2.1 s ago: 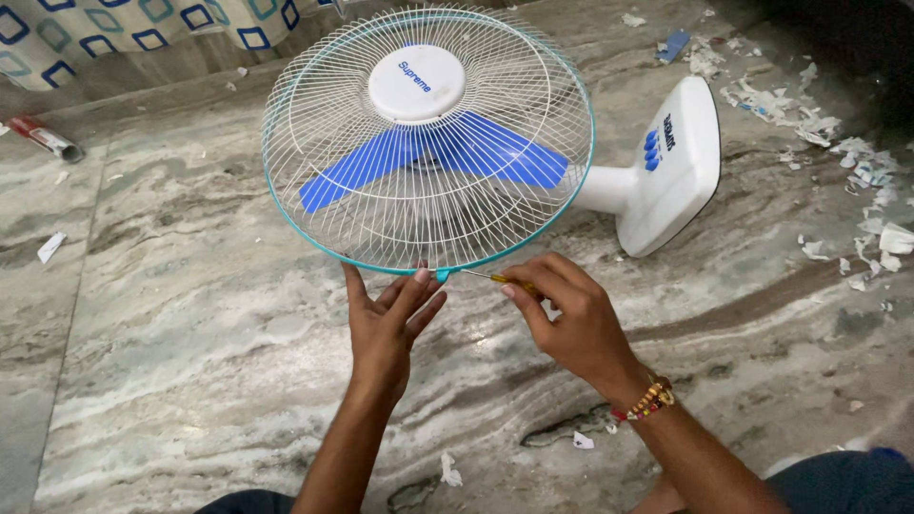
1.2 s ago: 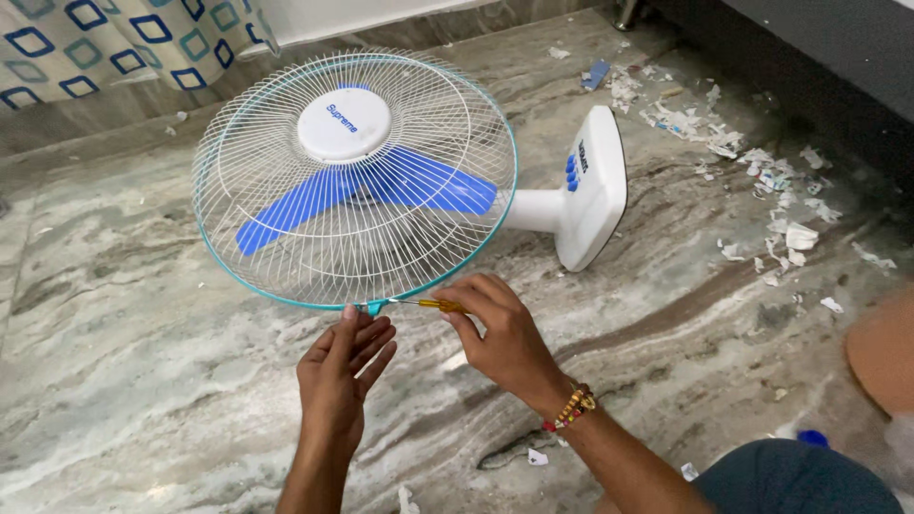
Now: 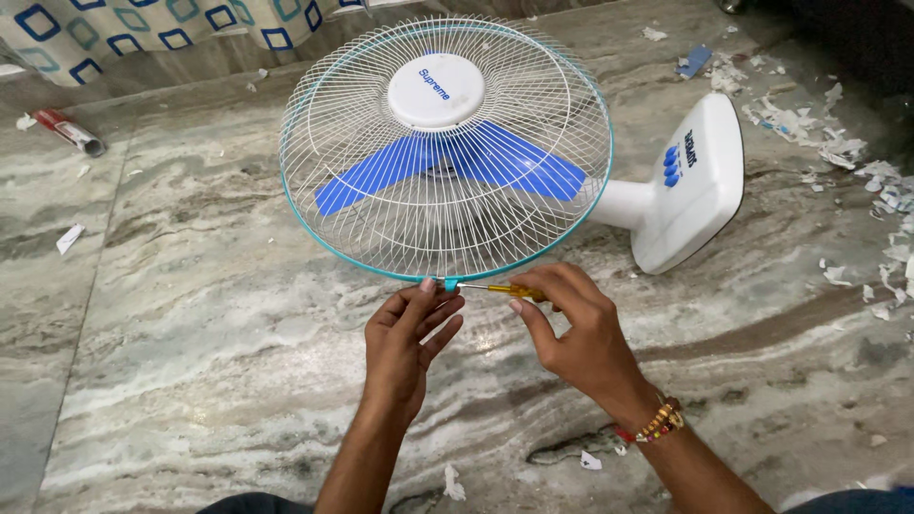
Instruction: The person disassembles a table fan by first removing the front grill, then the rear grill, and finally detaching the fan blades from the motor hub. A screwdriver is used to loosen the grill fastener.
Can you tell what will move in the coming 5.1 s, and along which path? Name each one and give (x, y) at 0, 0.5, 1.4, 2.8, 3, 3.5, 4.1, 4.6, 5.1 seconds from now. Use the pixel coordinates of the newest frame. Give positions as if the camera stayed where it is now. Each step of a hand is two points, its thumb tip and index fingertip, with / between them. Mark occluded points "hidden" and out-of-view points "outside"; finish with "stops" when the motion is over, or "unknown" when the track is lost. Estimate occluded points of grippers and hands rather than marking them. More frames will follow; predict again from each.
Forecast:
yellow-handled screwdriver: (506, 290) (505, 295) (503, 295) (498, 296) (498, 298) (497, 307) (498, 300) (504, 299) (497, 302)
left hand: (423, 285)/(438, 294) (426, 285)/(444, 292) (414, 284)/(441, 287) (431, 286)/(444, 289) (434, 285)/(447, 290) (443, 290)/(457, 294) stops
right hand: (518, 306)/(517, 281) (510, 309)/(505, 290) (510, 309)/(505, 292) (502, 308)/(498, 282) (505, 313)/(505, 289) (511, 313)/(503, 321) (510, 311)/(503, 292) (508, 313)/(505, 289) (509, 311)/(509, 303)

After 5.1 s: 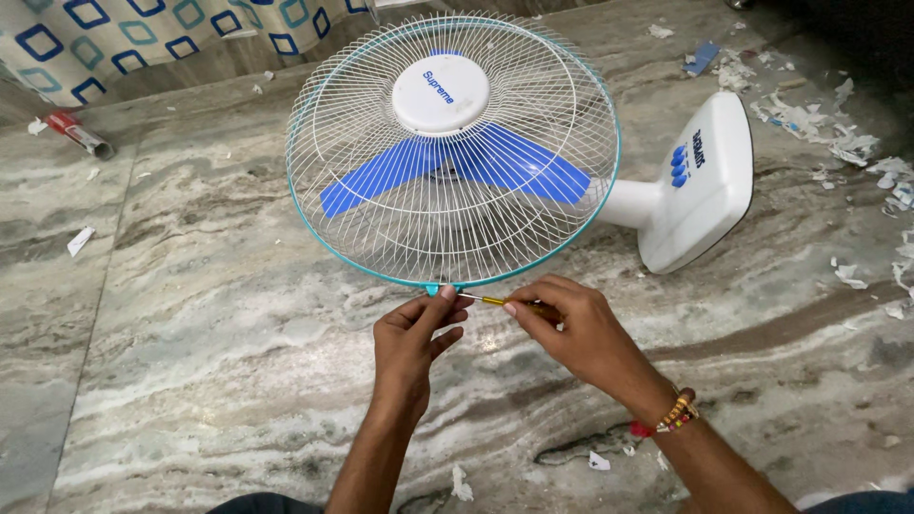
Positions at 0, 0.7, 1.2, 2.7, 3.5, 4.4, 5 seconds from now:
right hand: (513, 312)/(513, 304) (508, 315)/(508, 300) (508, 308)/(506, 302) (502, 314)/(499, 295) (507, 307)/(494, 312) (505, 312)/(511, 326) (504, 308)/(501, 302)

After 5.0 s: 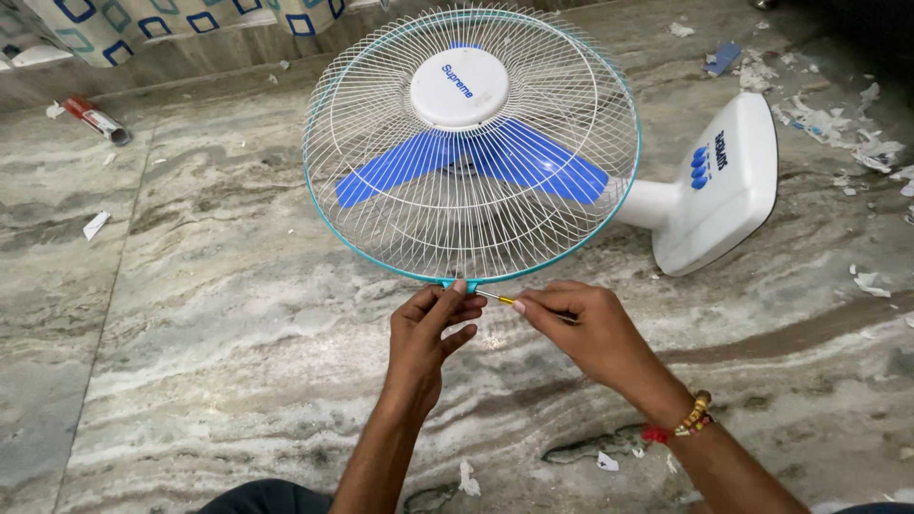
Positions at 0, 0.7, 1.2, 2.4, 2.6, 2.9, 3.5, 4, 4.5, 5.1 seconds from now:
right hand: (521, 307)/(517, 301) (522, 315)/(518, 326) (527, 297)/(512, 318) (529, 304)/(518, 308) (522, 316)/(517, 292) (513, 321)/(523, 294) (519, 314)/(516, 295) stops

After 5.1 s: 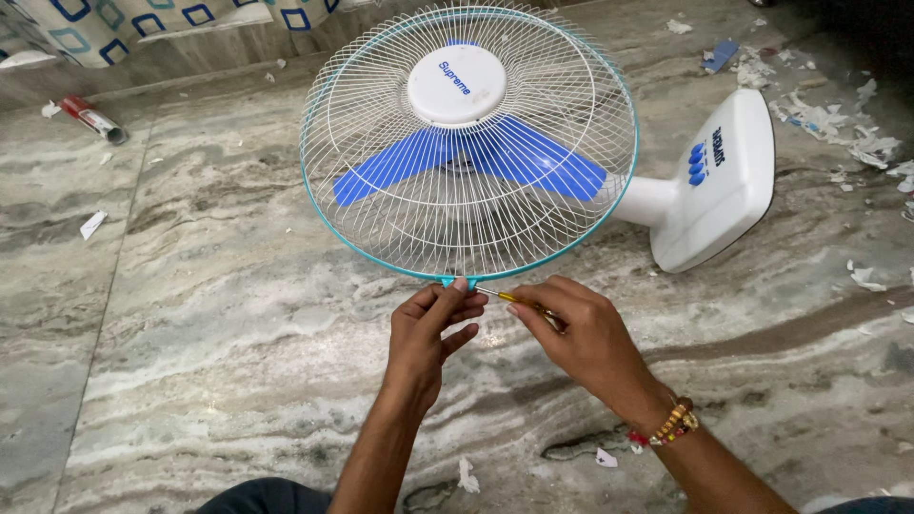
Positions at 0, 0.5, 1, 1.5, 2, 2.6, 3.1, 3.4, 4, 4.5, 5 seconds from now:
right hand: (518, 313)/(512, 297) (516, 312)/(513, 295) (516, 311)/(514, 291) (523, 313)/(518, 285) (526, 311)/(510, 286) (526, 292)/(535, 288) (529, 297)/(523, 307) (524, 298)/(521, 314) (523, 306)/(526, 297) (517, 308)/(524, 282) (521, 311)/(514, 312)

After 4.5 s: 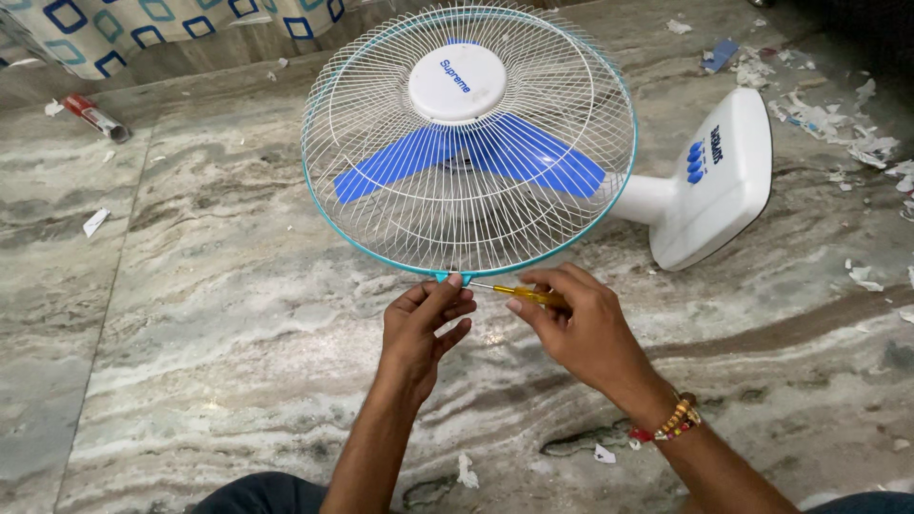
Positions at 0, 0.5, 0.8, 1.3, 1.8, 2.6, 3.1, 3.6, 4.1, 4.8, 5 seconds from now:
right hand: (517, 306)/(524, 281) (521, 310)/(514, 311) (523, 308)/(517, 286) (510, 308)/(520, 288) (521, 298)/(520, 297) (513, 309)/(517, 290) (510, 310)/(514, 286) (518, 311)/(518, 306) (522, 301)/(527, 292) (538, 302)/(529, 296) (529, 317)/(511, 303)

